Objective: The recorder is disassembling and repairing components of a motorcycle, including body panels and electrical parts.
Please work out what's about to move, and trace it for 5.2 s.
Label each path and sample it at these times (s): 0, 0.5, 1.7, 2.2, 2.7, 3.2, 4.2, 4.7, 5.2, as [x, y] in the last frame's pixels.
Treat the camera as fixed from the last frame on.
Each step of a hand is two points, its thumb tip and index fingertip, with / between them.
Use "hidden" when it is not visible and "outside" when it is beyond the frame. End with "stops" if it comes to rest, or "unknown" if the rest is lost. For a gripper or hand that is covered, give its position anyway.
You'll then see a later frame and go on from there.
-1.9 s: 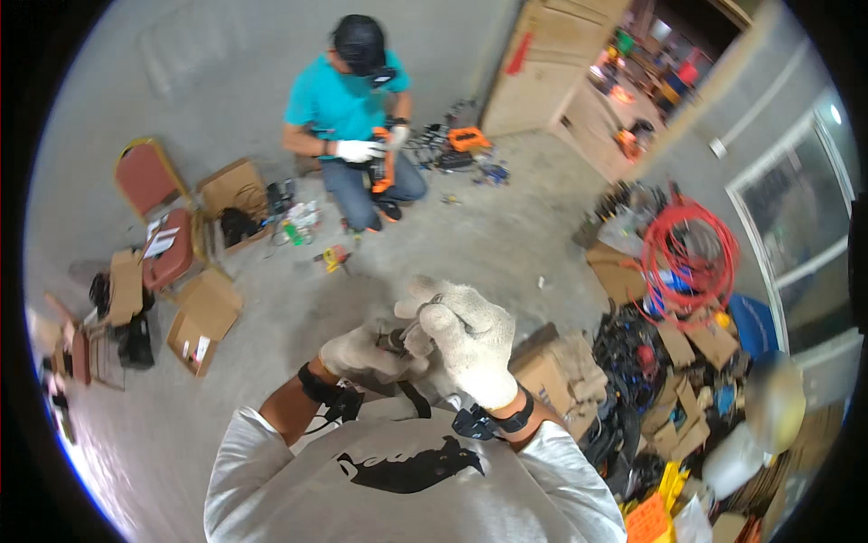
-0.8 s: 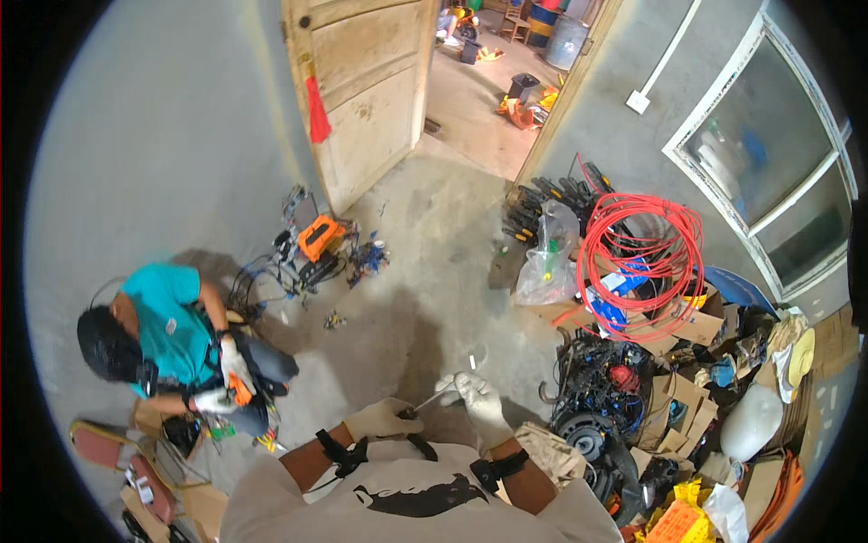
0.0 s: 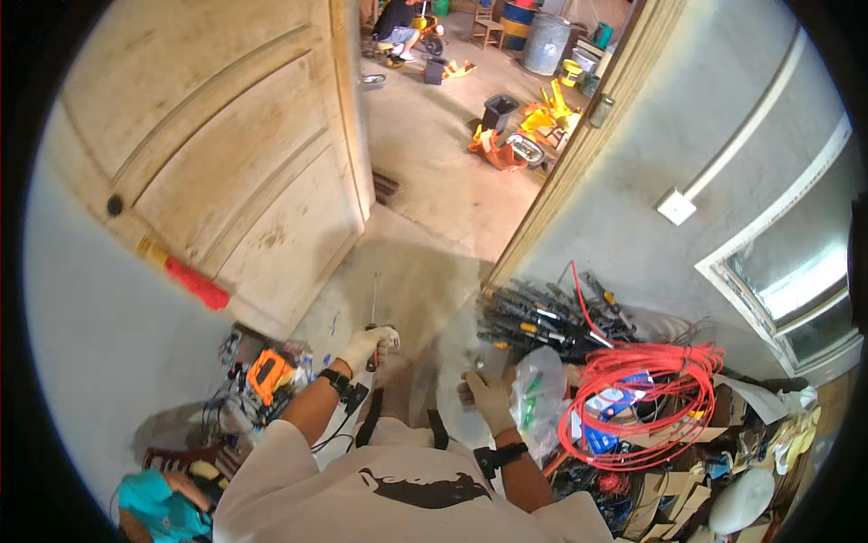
screwdriver with orange and black handle: [373, 326] [428, 117] [498, 70] [502, 67] [547, 76] [567, 74] [580, 57] hidden hidden
left hand: [391, 329]/[384, 340] [441, 130]/[430, 141] [495, 64]/[489, 37] [502, 65]/[496, 42] [544, 74]/[538, 49] [567, 72]/[563, 53] [588, 64]/[585, 64] [530, 135]/[526, 137] [535, 135]/[532, 137]
right hand: [470, 376]/[465, 380] [478, 247]/[474, 253] [500, 86]/[500, 89] [505, 81]/[504, 84] [548, 89]/[547, 93] [568, 84]/[567, 89] [587, 93]/[583, 93] [611, 198]/[610, 200] [604, 169]/[603, 174]

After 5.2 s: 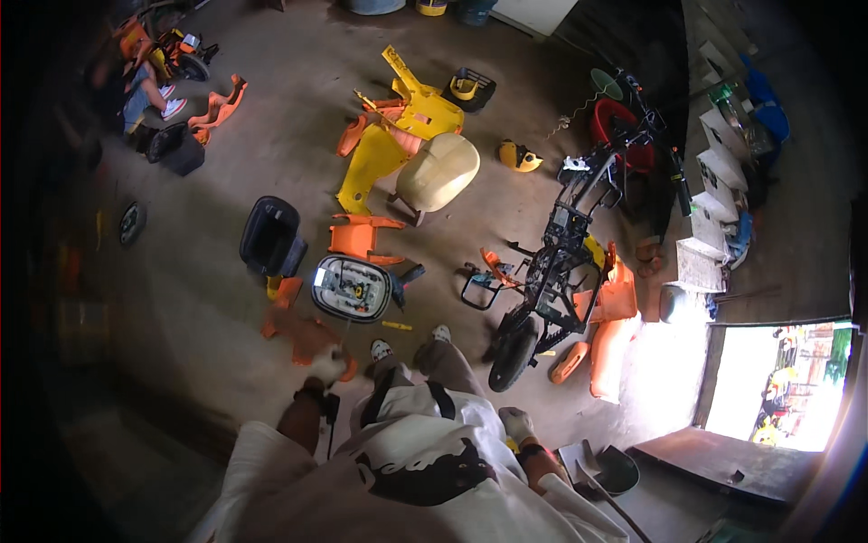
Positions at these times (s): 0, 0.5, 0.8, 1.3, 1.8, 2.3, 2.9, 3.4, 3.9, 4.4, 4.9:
screwdriver with orange and black handle: hidden hidden hidden [526, 166] [560, 209] [540, 235] [532, 228] [471, 244] [458, 251] [470, 249] [465, 253]
black oblong plastic housing with wires: hidden hidden hidden hidden hidden [505, 267] [505, 267] [505, 267] [501, 259] [497, 251] [492, 241]
left hand: [342, 364]/[339, 355] [321, 330]/[321, 320] [345, 240]/[344, 230] [520, 165]/[522, 163] [553, 195]/[564, 204] [531, 218]/[550, 231] [522, 213]/[532, 225] [510, 229]/[517, 239] [498, 274]/[500, 285] [506, 270]/[506, 270] [510, 257]/[509, 278]
right hand: [502, 411]/[499, 417] [541, 334]/[533, 338] [540, 312]/[531, 314] [525, 305]/[523, 314] [525, 259]/[533, 275] [553, 245]/[552, 251] [515, 230]/[526, 227] [469, 227]/[471, 233] [451, 239]/[456, 240] [464, 245]/[466, 235] [471, 241]/[470, 238]

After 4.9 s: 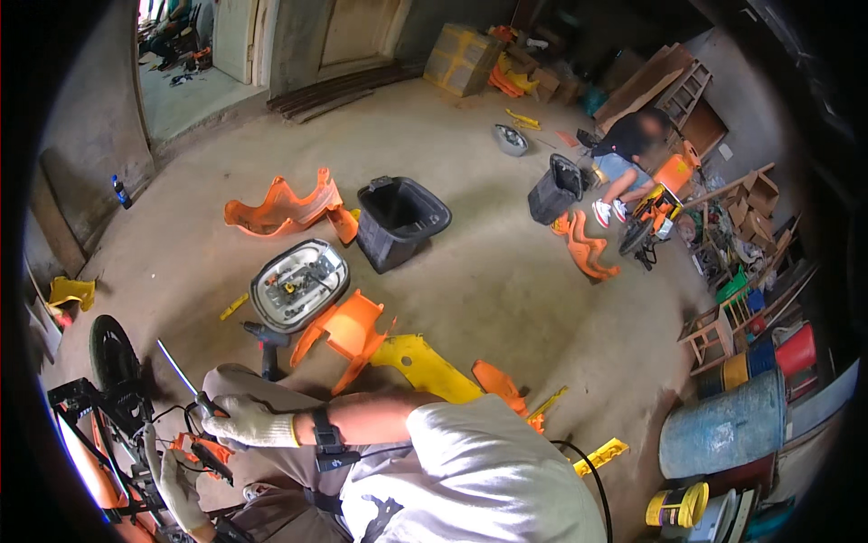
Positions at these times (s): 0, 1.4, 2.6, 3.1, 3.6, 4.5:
screwdriver with orange and black handle: [198, 395] [214, 458] [234, 420] [233, 441] stops
black oblong plastic housing with wires: [212, 460] [230, 506] [212, 481] stops
left hand: [169, 454]/[150, 428] [192, 477]/[177, 457] [188, 482]/[205, 463] [190, 475]/[211, 462] [193, 476]/[211, 459] [198, 472]/[211, 460]
right hand: [208, 419]/[219, 427] [228, 477]/[231, 487] [262, 435]/[237, 411] [253, 434]/[230, 423] stops

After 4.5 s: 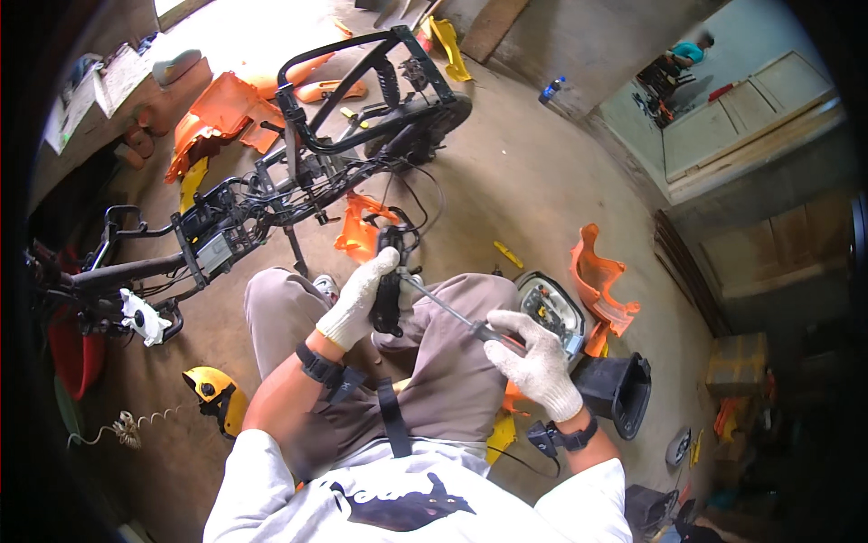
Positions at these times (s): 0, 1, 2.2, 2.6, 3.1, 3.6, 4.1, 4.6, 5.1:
screwdriver with orange and black handle: [472, 326] [428, 331] [415, 324] [419, 330] [424, 335] [426, 337] [422, 335] [426, 334] [455, 339]
black oblong plastic housing with wires: [388, 282] [377, 286] [361, 290] [368, 289] [371, 286] [376, 287] [372, 284] [375, 289] [380, 289]
left hand: [395, 256]/[412, 274] [380, 257]/[397, 249] [370, 251]/[388, 257] [374, 249]/[393, 257] [374, 256]/[386, 264] [379, 260]/[395, 257] [376, 257]/[384, 259] [378, 258]/[402, 252] [364, 236]/[401, 262]
right hand: [493, 349]/[497, 320] [521, 395]/[607, 325] [624, 440]/[696, 405] [609, 442]/[679, 408] [516, 401]/[543, 325] [511, 407]/[538, 327] [510, 406]/[536, 328] [429, 381]/[442, 337] [465, 363]/[473, 336]

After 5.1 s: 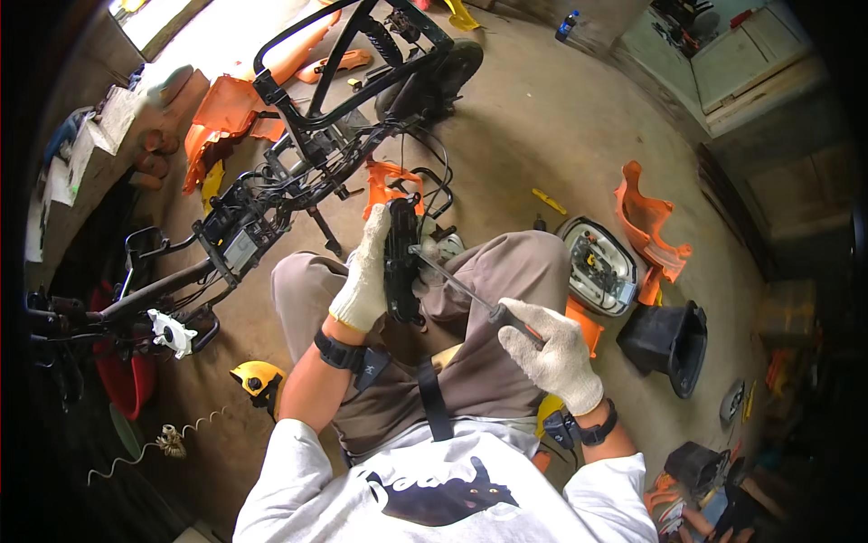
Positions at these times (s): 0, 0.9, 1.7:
screwdriver with orange and black handle: [488, 308] [493, 299] [495, 290]
left hand: [375, 207]/[423, 228] [389, 211]/[413, 226] [393, 215]/[415, 237]
right hand: [501, 334]/[508, 302] [512, 326]/[515, 290] [512, 310]/[514, 277]

